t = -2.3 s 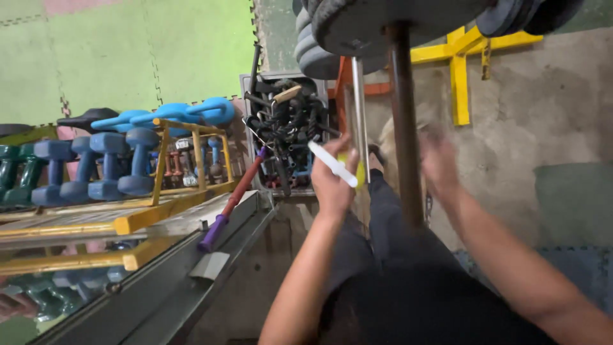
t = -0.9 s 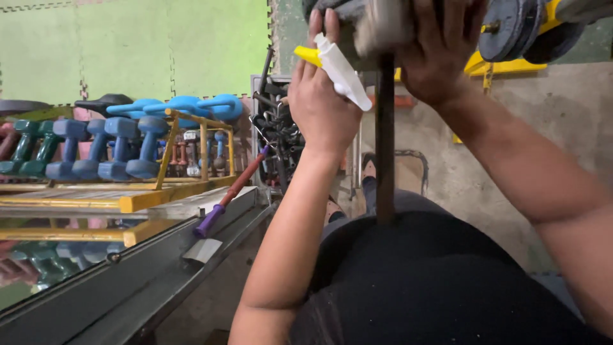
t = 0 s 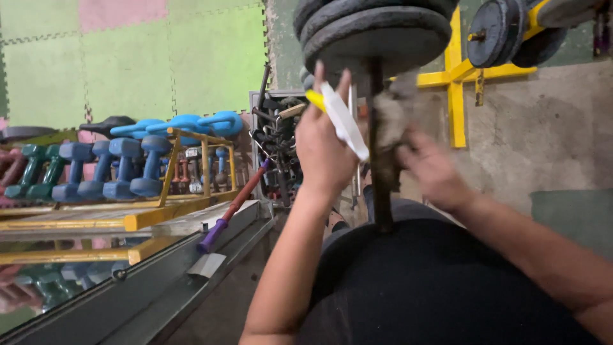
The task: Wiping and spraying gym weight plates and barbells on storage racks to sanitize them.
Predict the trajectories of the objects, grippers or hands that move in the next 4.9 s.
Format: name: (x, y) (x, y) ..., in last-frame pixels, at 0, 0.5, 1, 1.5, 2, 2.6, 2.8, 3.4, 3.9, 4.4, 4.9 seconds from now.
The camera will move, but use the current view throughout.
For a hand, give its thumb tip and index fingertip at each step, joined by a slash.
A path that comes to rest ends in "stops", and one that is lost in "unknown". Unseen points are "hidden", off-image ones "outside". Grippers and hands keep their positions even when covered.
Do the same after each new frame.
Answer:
yellow spray bottle with white nozzle: (339, 127) (315, 164) (326, 190) (319, 212) (311, 188) (437, 111) (452, 88) (451, 84) (446, 87) (441, 91) (445, 94)
beige cleaning rag: (389, 129) (356, 109) (371, 110) (346, 168) (270, 119) (316, 134) (319, 142) (348, 82) (345, 79) (353, 76) (329, 101)
left hand: (357, 121)/(345, 71) (334, 160)/(322, 116) (344, 199)/(326, 127) (339, 236)/(348, 188) (322, 179)/(280, 126) (306, 137)/(292, 119) (311, 124)/(318, 113) (350, 83)/(348, 69) (359, 86)/(352, 77) (368, 85)/(363, 74) (335, 101)/(329, 88)
right hand: (398, 160)/(406, 130) (373, 74)/(364, 80) (368, 147)/(366, 122) (361, 163)/(341, 137) (310, 226)/(306, 163) (428, 123)/(433, 75) (445, 70)/(451, 52) (438, 64)/(437, 51) (434, 68)/(430, 50) (432, 73)/(428, 55) (438, 78)/(434, 58)

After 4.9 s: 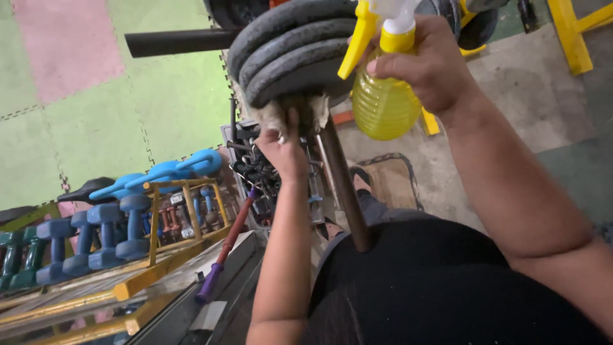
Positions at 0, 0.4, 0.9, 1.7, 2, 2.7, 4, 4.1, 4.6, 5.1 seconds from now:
yellow spray bottle with white nozzle: (388, 80) (390, 78) (392, 77) (399, 78) (394, 83) (395, 94) (343, 149) (336, 145) (266, 140) (262, 135)
beige cleaning rag: (289, 113) (297, 120) (297, 113) (277, 93) (270, 124) (281, 118) (404, 133) (395, 119) (446, 48) (311, 43)
left hand: (294, 112)/(285, 101) (298, 115)/(310, 102) (306, 106)/(317, 98) (297, 99)/(287, 93) (277, 115)/(272, 116) (309, 121)/(302, 110) (362, 191)/(341, 113) (357, 173)/(330, 110) (282, 128)/(258, 105) (271, 107)/(241, 87)
right hand: (377, 68)/(368, 51) (380, 65)/(366, 45) (382, 62)/(365, 40) (387, 66)/(370, 41) (383, 73)/(364, 44) (381, 83)/(355, 54) (389, 124)/(367, 100) (400, 102)/(378, 78) (458, 31)/(453, 5) (290, 85)/(270, 63)

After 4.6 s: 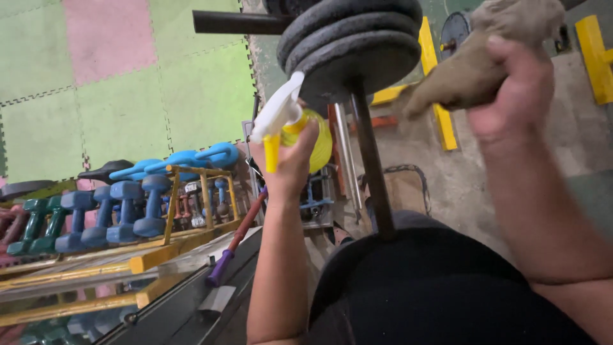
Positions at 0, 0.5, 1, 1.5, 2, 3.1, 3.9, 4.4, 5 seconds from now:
yellow spray bottle with white nozzle: (297, 129) (291, 125) (288, 129) (290, 133) (296, 131) (307, 185) (311, 196) (314, 197) (317, 202)
beige cleaning rag: (484, 59) (355, 40) (427, 79) (336, 43) (406, 84) (422, 126) (380, 129) (336, 149) (356, 141)
gray weight plate: (354, 65) (354, 65) (354, 65) (354, 65) (345, 77) (361, 139) (360, 153) (358, 160) (351, 165)
left hand: (315, 120)/(294, 95) (304, 100)/(278, 78) (307, 103)/(277, 89) (303, 107)/(275, 83) (298, 103)/(274, 89) (318, 167)/(296, 150) (327, 174)/(303, 159) (326, 179)/(303, 163) (329, 182)/(281, 158)
right hand: (499, 44)/(495, 19) (327, 79)/(314, 55) (342, 84)/(333, 65) (351, 84)/(341, 65) (384, 100)/(408, 70) (421, 141)/(423, 122) (414, 133)/(410, 142) (373, 148)/(367, 155) (404, 159)/(377, 157)

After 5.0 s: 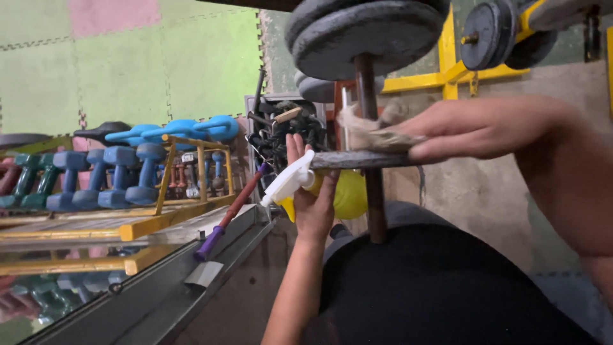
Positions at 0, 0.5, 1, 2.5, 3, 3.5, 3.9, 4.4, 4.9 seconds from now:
yellow spray bottle with white nozzle: (321, 189) (351, 185) (353, 179) (328, 180) (370, 180) (390, 192) (382, 195) (362, 195) (375, 200)
beige cleaning rag: (374, 132) (329, 139) (413, 111) (397, 102) (350, 130) (371, 142) (460, 131) (344, 165) (458, 140)
gray weight plate: (369, 160) (413, 145) (408, 141) (378, 143) (424, 139) (437, 151) (428, 159) (413, 163) (421, 165)
left hand: (336, 170)/(290, 137) (366, 161)/(298, 143) (370, 159)/(309, 136) (346, 154)/(314, 140) (385, 157)/(353, 143) (402, 171)/(366, 157) (396, 173)/(351, 159) (371, 175)/(335, 173) (390, 176)/(346, 166)
right hand: (422, 160)/(392, 153) (356, 168)/(339, 164) (455, 134)/(424, 133) (426, 102)/(437, 118) (380, 133)/(371, 137) (424, 137)/(408, 142) (536, 111)/(495, 131) (386, 159)/(335, 164) (524, 122)/(483, 139)

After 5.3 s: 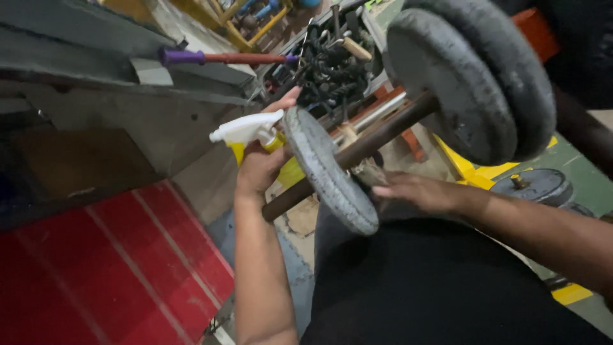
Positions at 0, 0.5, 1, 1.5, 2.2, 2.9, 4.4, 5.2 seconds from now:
yellow spray bottle with white nozzle: (273, 146) (279, 142) (275, 133) (296, 105) (357, 42) (416, 21) (413, 12) (385, 27)
beige cleaning rag: (366, 169) (301, 84) (380, 169) (592, 155) outside (582, 149) hidden (451, 33)
gray weight plate: (330, 171) (338, 170) (338, 149) (396, 143) stops
gray weight plate: (449, 88) (449, 88) (449, 88) (449, 88) (449, 88) (506, 84) (495, 76) (454, 96)
left hand: (301, 146)/(292, 103) (310, 141)/(287, 85) (300, 130)/(289, 82) (320, 103)/(325, 46) (403, 42)/outside (461, 43)/outside (455, 22)/outside (418, 50)/(433, 15)
right hand: (390, 196)/(375, 193) (330, 126)/(311, 101) (403, 189)/(388, 171) (573, 238)/(582, 216) (534, 162)/(571, 129) (495, 162)/(568, 162) unknown

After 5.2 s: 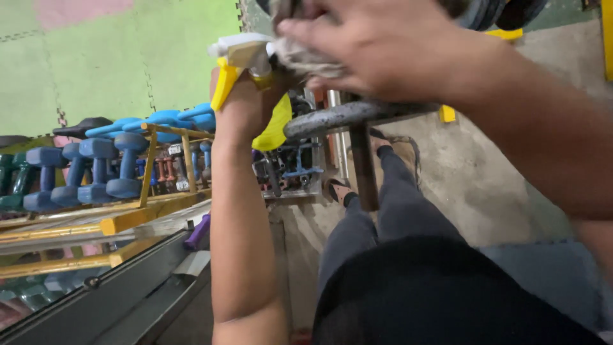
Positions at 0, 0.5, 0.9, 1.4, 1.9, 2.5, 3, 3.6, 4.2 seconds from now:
yellow spray bottle with white nozzle: (263, 96) (263, 103) (271, 126) (286, 139) (293, 132) (289, 132) (303, 133) (299, 138) (308, 131)
beige cleaning rag: (306, 53) (422, 18) (366, 117) (343, 100) (309, 74) (311, 71) (417, 83) (318, 102) (422, 120)
gray weight plate: (345, 62) (350, 52) (357, 81) (372, 94) (382, 89) (379, 85) (388, 88) (385, 88) (391, 84)
left hand: (296, 78)/(274, 55) (296, 83)/(277, 68) (302, 111)/(282, 87) (317, 126)/(301, 98) (324, 117)/(295, 98) (318, 115)/(292, 98) (338, 117)/(308, 101) (334, 123)/(307, 103) (336, 116)/(319, 98)
right hand: (315, 72)/(292, 21) (424, 41)/(401, 18) (374, 83)/(359, 92) (403, 83)/(407, 92) (328, 84)/(334, 99) (347, 78)/(350, 92) (426, 78)/(426, 92) (357, 117)/(337, 124) (440, 69)/(416, 82)

